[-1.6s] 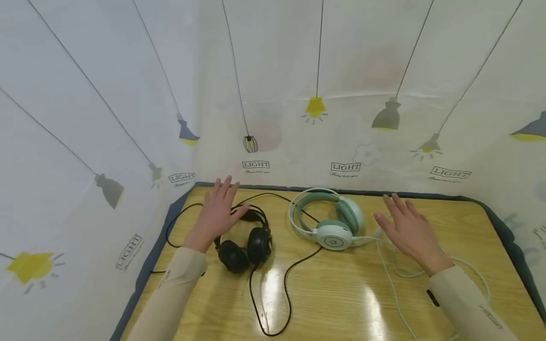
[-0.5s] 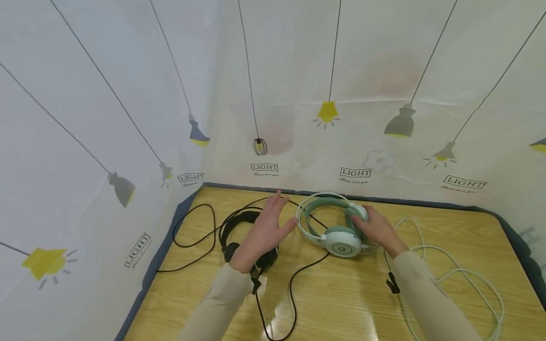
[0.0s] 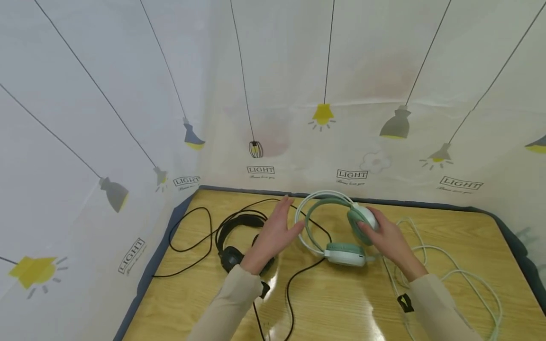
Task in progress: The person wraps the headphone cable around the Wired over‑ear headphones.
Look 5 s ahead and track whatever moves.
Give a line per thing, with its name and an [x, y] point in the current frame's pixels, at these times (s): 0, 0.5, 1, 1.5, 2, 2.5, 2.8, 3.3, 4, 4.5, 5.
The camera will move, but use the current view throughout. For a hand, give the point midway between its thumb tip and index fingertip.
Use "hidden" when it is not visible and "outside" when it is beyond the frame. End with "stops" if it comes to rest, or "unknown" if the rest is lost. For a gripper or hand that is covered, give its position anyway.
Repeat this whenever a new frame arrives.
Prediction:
mint green wired over-ear headphones: [340, 229] [344, 233] [343, 235] [342, 232] [342, 232] [339, 231] [334, 229] [329, 226] [319, 215] [312, 217] [306, 218]
left hand: [297, 207] [299, 203] [307, 207] [306, 212] [305, 211] [304, 210] [296, 208] [285, 204] [272, 198] [267, 199] [264, 197]
right hand: [359, 212] [368, 215] [366, 217] [362, 216] [364, 215] [363, 216] [374, 215] [414, 217] [405, 225] [403, 244] [439, 244]

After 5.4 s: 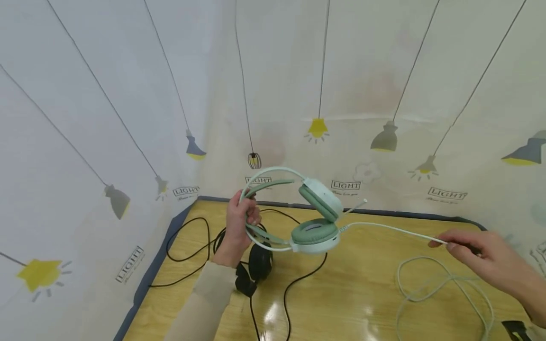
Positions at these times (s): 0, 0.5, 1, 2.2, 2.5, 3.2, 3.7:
mint green wired over-ear headphones: [299, 211] [291, 195] [310, 212] [305, 203] [302, 188] [318, 184] [319, 183]
left hand: [257, 197] [248, 189] [273, 194] [267, 193] [262, 186] [276, 186] [278, 187]
right hand: [429, 239] [425, 230] [410, 208] [395, 220] [368, 246] [328, 246] [328, 244]

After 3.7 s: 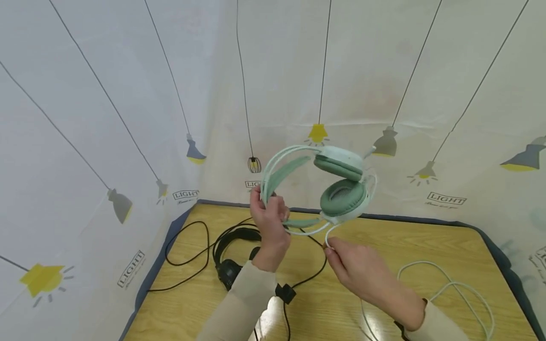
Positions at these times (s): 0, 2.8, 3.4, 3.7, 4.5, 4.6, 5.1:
mint green wired over-ear headphones: [319, 188] [327, 249] [319, 253] [318, 240] [335, 268] [339, 262] [332, 199]
left hand: [278, 192] [286, 206] [287, 209] [284, 205] [292, 218] [291, 216] [278, 196]
right hand: [328, 249] [356, 240] [361, 250] [360, 244] [350, 234] [351, 236] [341, 248]

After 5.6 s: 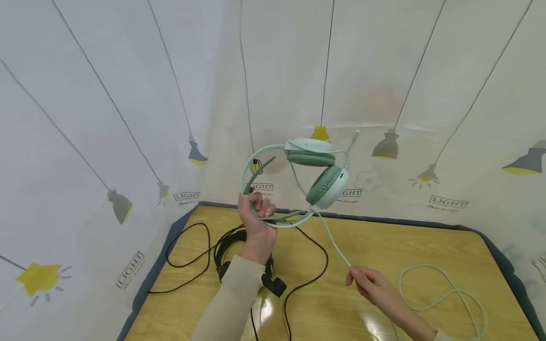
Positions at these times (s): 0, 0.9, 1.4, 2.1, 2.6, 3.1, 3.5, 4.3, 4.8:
mint green wired over-ear headphones: [299, 180] [310, 204] [330, 239] [345, 264] [354, 242] [348, 215] [338, 198] [331, 201] [331, 207]
left hand: [258, 193] [275, 195] [300, 211] [302, 225] [296, 216] [294, 207] [287, 205] [286, 197] [292, 199]
right hand: [345, 272] [374, 259] [374, 226] [373, 220] unknown

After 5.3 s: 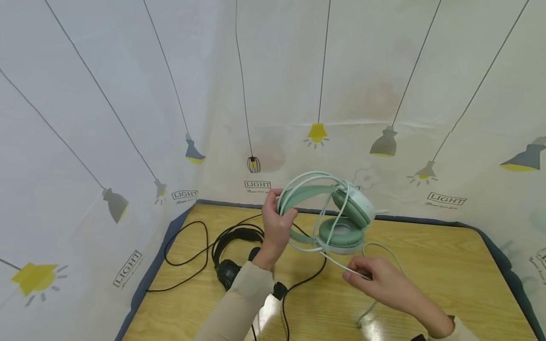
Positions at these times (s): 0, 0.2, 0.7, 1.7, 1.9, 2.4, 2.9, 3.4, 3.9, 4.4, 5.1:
mint green wired over-ear headphones: [329, 213] [326, 214] [327, 215] [329, 237] [333, 243] [336, 259] [336, 265] [328, 261] [319, 237] [291, 198] [309, 223]
left hand: [293, 202] [292, 203] [291, 205] [304, 216] [304, 218] [302, 225] [294, 224] [285, 221] [270, 216] [248, 199] [260, 207]
right hand: [344, 271] [348, 273] [358, 266] [361, 241] [369, 238] [372, 230] [361, 225] [378, 215] [383, 237] [397, 256] [384, 242]

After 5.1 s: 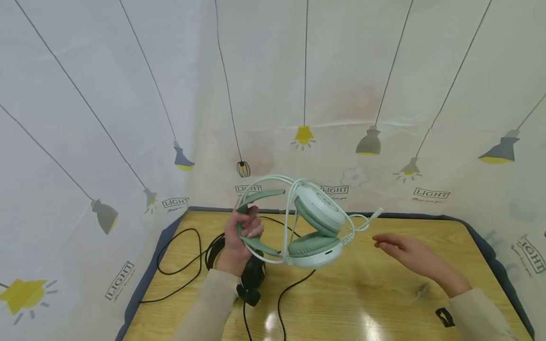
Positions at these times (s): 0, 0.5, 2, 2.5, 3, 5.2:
mint green wired over-ear headphones: [298, 223] [303, 223] [301, 225] [312, 205] [309, 197] [327, 194]
left hand: [249, 210] [254, 211] [252, 212] [263, 201] [257, 197] [271, 194]
right hand: [372, 239] [362, 225] [380, 221] [332, 226] [324, 226] [320, 230]

